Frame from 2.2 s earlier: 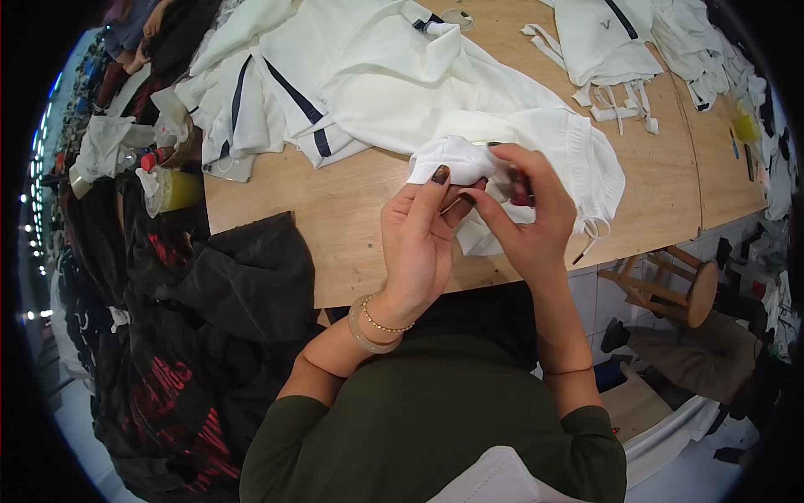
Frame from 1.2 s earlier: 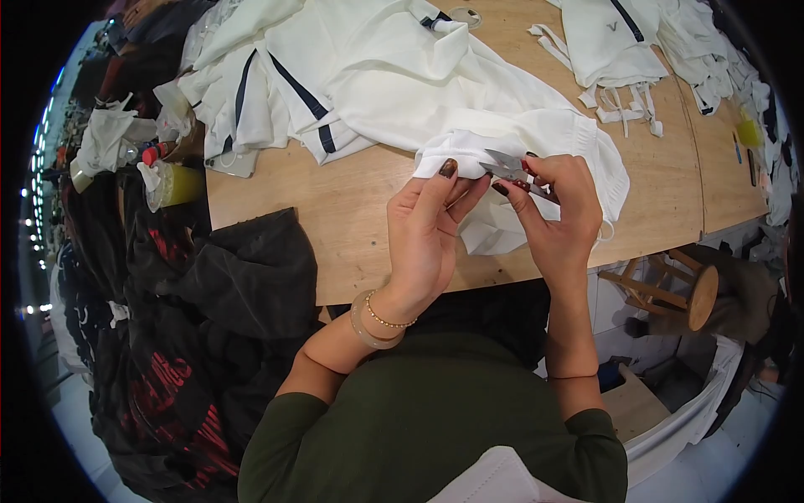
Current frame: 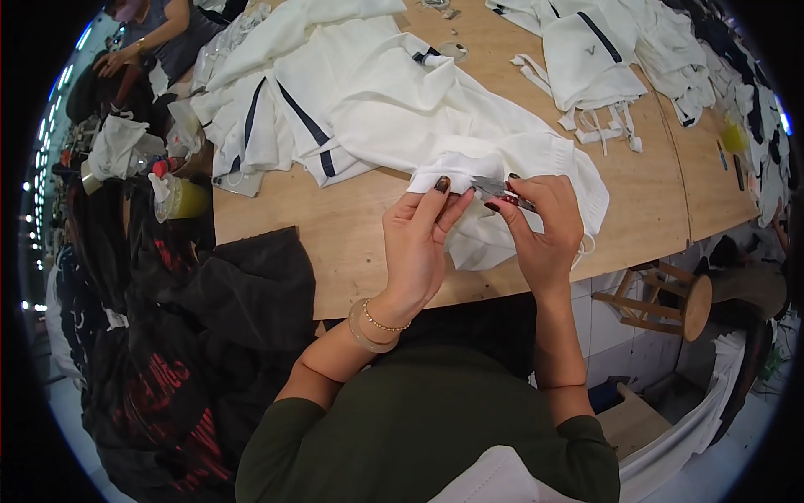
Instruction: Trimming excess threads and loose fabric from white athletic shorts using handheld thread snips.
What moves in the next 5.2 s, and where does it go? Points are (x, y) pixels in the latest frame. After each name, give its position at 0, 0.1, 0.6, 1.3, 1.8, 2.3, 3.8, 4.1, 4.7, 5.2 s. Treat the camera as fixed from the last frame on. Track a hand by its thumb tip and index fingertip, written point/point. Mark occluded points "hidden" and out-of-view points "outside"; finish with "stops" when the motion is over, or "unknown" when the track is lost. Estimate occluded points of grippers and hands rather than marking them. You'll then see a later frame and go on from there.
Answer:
red-handled thread snips: (505, 192) (507, 192) (517, 191) (458, 186) (505, 184) (511, 198) (532, 184) (523, 204) (549, 182) (522, 206)
white athletic shorts with navy stripes: (480, 151) (480, 155) (477, 151) (512, 163) (494, 165) (478, 145) (485, 162) (484, 160) stops
left hand: (436, 187)/(453, 179) (438, 191)/(454, 182) (433, 188)/(450, 178) (420, 184)/(433, 178) (426, 191)/(430, 176) (457, 189)/(463, 174) (439, 194)/(456, 199) (447, 191)/(463, 196) (456, 184)/(467, 191) (460, 177)/(470, 190)

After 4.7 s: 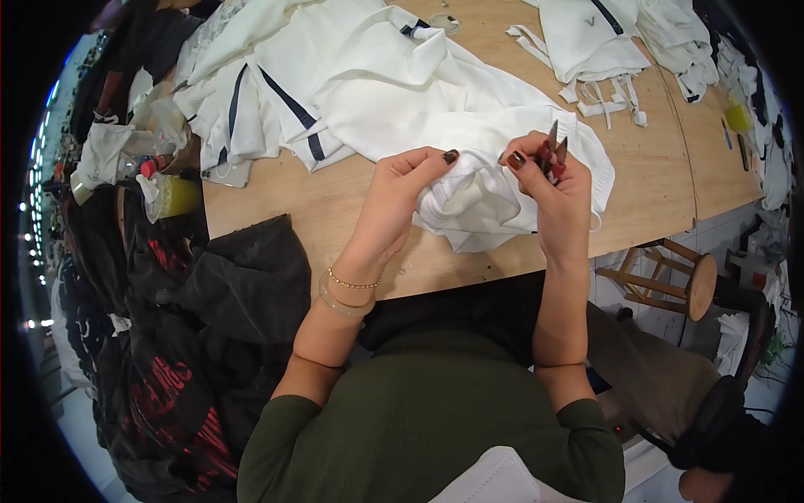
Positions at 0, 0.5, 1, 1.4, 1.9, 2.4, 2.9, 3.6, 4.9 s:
red-handled thread snips: (553, 155) (523, 181) (510, 176) (478, 115) (543, 135) (505, 164) (561, 128) (503, 193) (487, 182)
left hand: (450, 160)/(463, 166) (454, 151)/(466, 165) (454, 155)/(467, 166) (436, 186)/(443, 186) (422, 169)/(434, 173) (435, 173)/(446, 177) (424, 173)/(436, 172) (428, 166)/(441, 161) (439, 176)/(457, 167)
right hand: (510, 156)/(509, 161) (510, 191)/(527, 180) (495, 185)/(516, 173) (465, 135)/(460, 118) (509, 145)/(503, 140) (472, 169)/(474, 165) (528, 123)/(517, 133) (491, 204)/(505, 183) (477, 195)/(492, 174)

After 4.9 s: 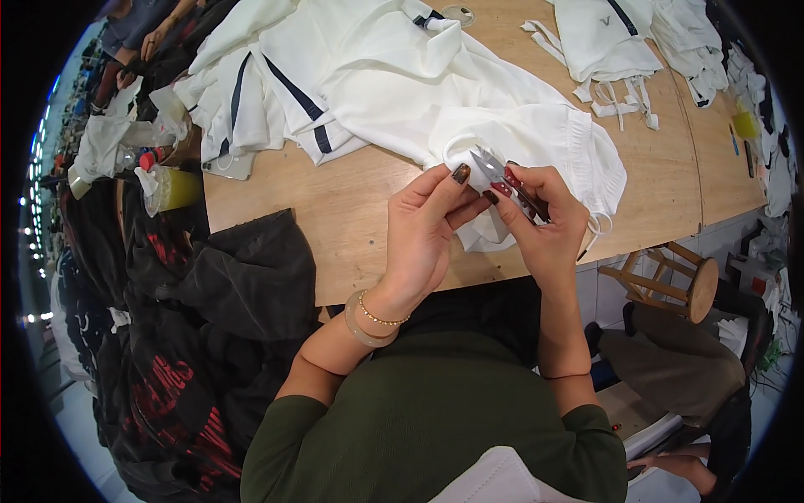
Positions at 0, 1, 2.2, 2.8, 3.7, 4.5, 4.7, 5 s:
red-handled thread snips: (505, 182) (602, 112) (630, 176) (603, 153) (627, 174) (748, 200) (714, 195) (654, 190)
white athletic shorts with navy stripes: (487, 128) (487, 135) (461, 135) (482, 130) (491, 148) (512, 154) (609, 110) (537, 52)
left hand: (457, 176)/(475, 167) (437, 173)/(456, 170) (357, 148)/(357, 129) (488, 209)/(500, 171) (391, 127)/(388, 122) (219, 138)/(222, 113) (123, 187)/(127, 159) (180, 142)/(186, 110)
right hand: (494, 196)/(510, 174) (593, 110)/(594, 98) (597, 180)/(605, 169) (587, 160)/(593, 144) (601, 173)/(593, 166) (722, 196)/(723, 176) unknown

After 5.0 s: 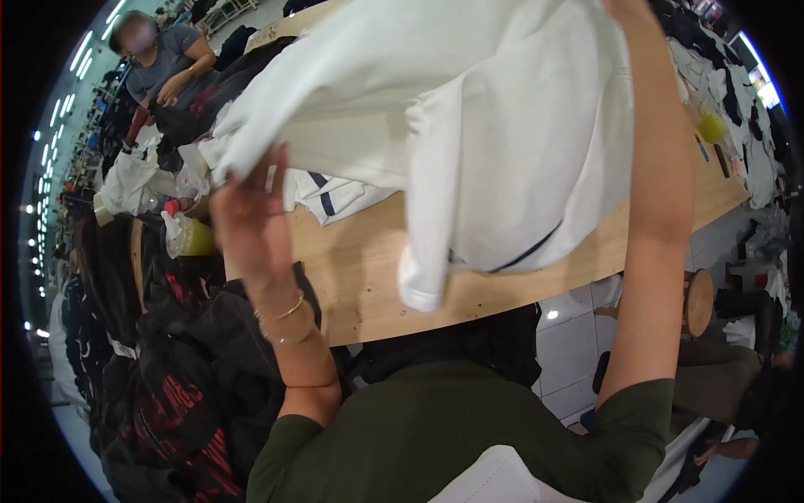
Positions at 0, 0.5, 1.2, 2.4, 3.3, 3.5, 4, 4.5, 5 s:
red-handled thread snips: (616, 219) (524, 234) (512, 259) (481, 256) (671, 3) hidden (671, 15) (507, 368) (541, 395)
white athletic shorts with navy stripes: (490, 119) (479, 167) (488, 188) (490, 172) (632, 160) (598, 118) outside (529, 27) (529, 27)
left hand: (239, 171)/(248, 148) (317, 186)/(326, 191) (309, 164)/(319, 154) (325, 175)/(332, 158) (370, 202)/(388, 191) (355, 200)/(370, 194) (391, 240)/(403, 241) (399, 334)/(399, 332) (403, 334)/(398, 338)
right hand: outside (509, 233)/(515, 235) (512, 262)/(509, 249) (471, 268)/(460, 261) unknown

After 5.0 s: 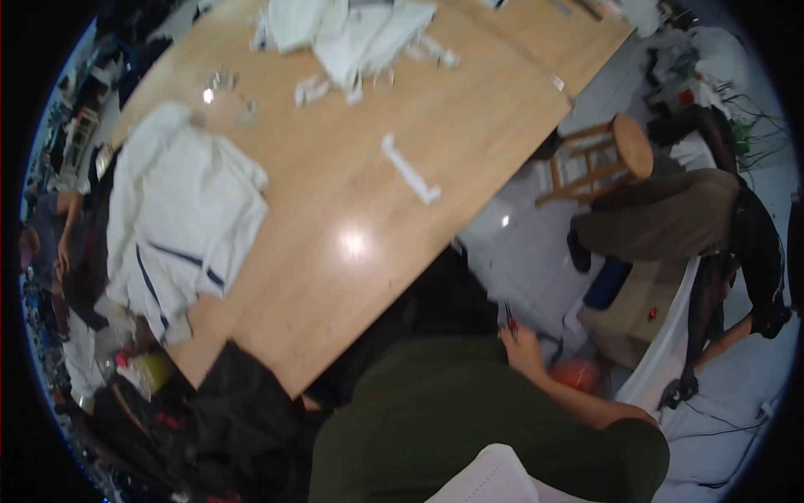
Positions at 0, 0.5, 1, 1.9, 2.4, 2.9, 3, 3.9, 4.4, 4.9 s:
red-handled thread snips: (511, 323) (496, 309) (467, 311) (417, 289) (399, 240) (384, 233) (381, 232) (343, 220) (355, 128) (584, 126)
white athletic shorts with navy stripes: (138, 163) (138, 163) (138, 163) (138, 163) (138, 163) (138, 163) (133, 175) (349, 275) (304, 281) (296, 293)
left hand: (352, 352)/(352, 357) (352, 387)/(352, 399) (357, 373)/(351, 374) (387, 386)/(404, 366) (152, 211)/(142, 201) (138, 220)/(140, 205) (130, 220)/(134, 207) (356, 300)/(336, 279) (204, 317)/(202, 294) (233, 440)/(213, 413)
right hand: (497, 327)/(499, 331) (482, 310)/(490, 324) (457, 315)/(468, 317) (412, 305)/(416, 311) (390, 254)/(397, 264) (376, 247)/(384, 257) (374, 247)/(383, 256) (344, 225)/(320, 232) (375, 149)/(366, 152) (525, 139)/(511, 137)

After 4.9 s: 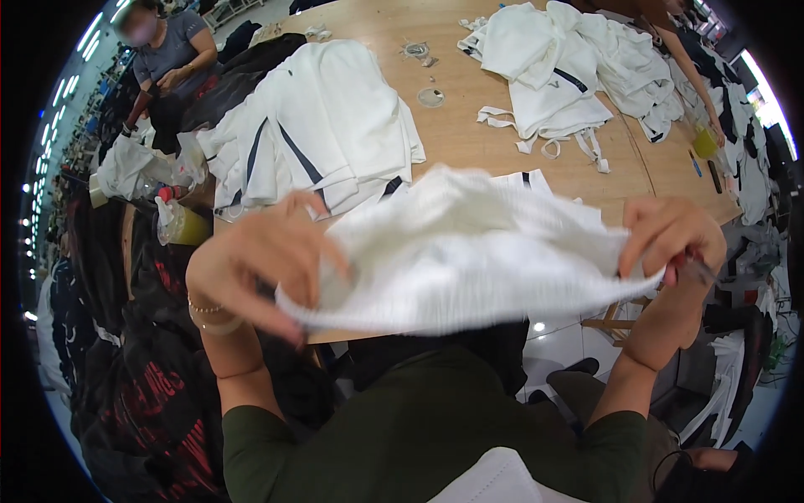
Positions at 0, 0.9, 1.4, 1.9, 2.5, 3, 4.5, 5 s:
red-handled thread snips: (693, 264) (482, 196) (488, 192) (500, 216) (484, 238) (489, 233) (480, 223) (475, 230)
white athletic shorts with navy stripes: (465, 258) (436, 278) (443, 277) (437, 266) (437, 271) (439, 268) (433, 267) (432, 268)
left hand: (283, 340)/(280, 303) (405, 232)/(398, 212) (428, 250)/(420, 230) (442, 237)/(449, 232) (441, 246)/(448, 232) (441, 246)/(447, 223) (434, 236)/(438, 232) (433, 240)/(437, 236)
right hand: (661, 254)/(652, 248) (471, 198)/(463, 203) (472, 193)/(462, 202) (493, 222)/(500, 216) (476, 246)/(491, 235) (477, 241)/(493, 229) (475, 232)/(488, 213) (470, 242)/(481, 223)

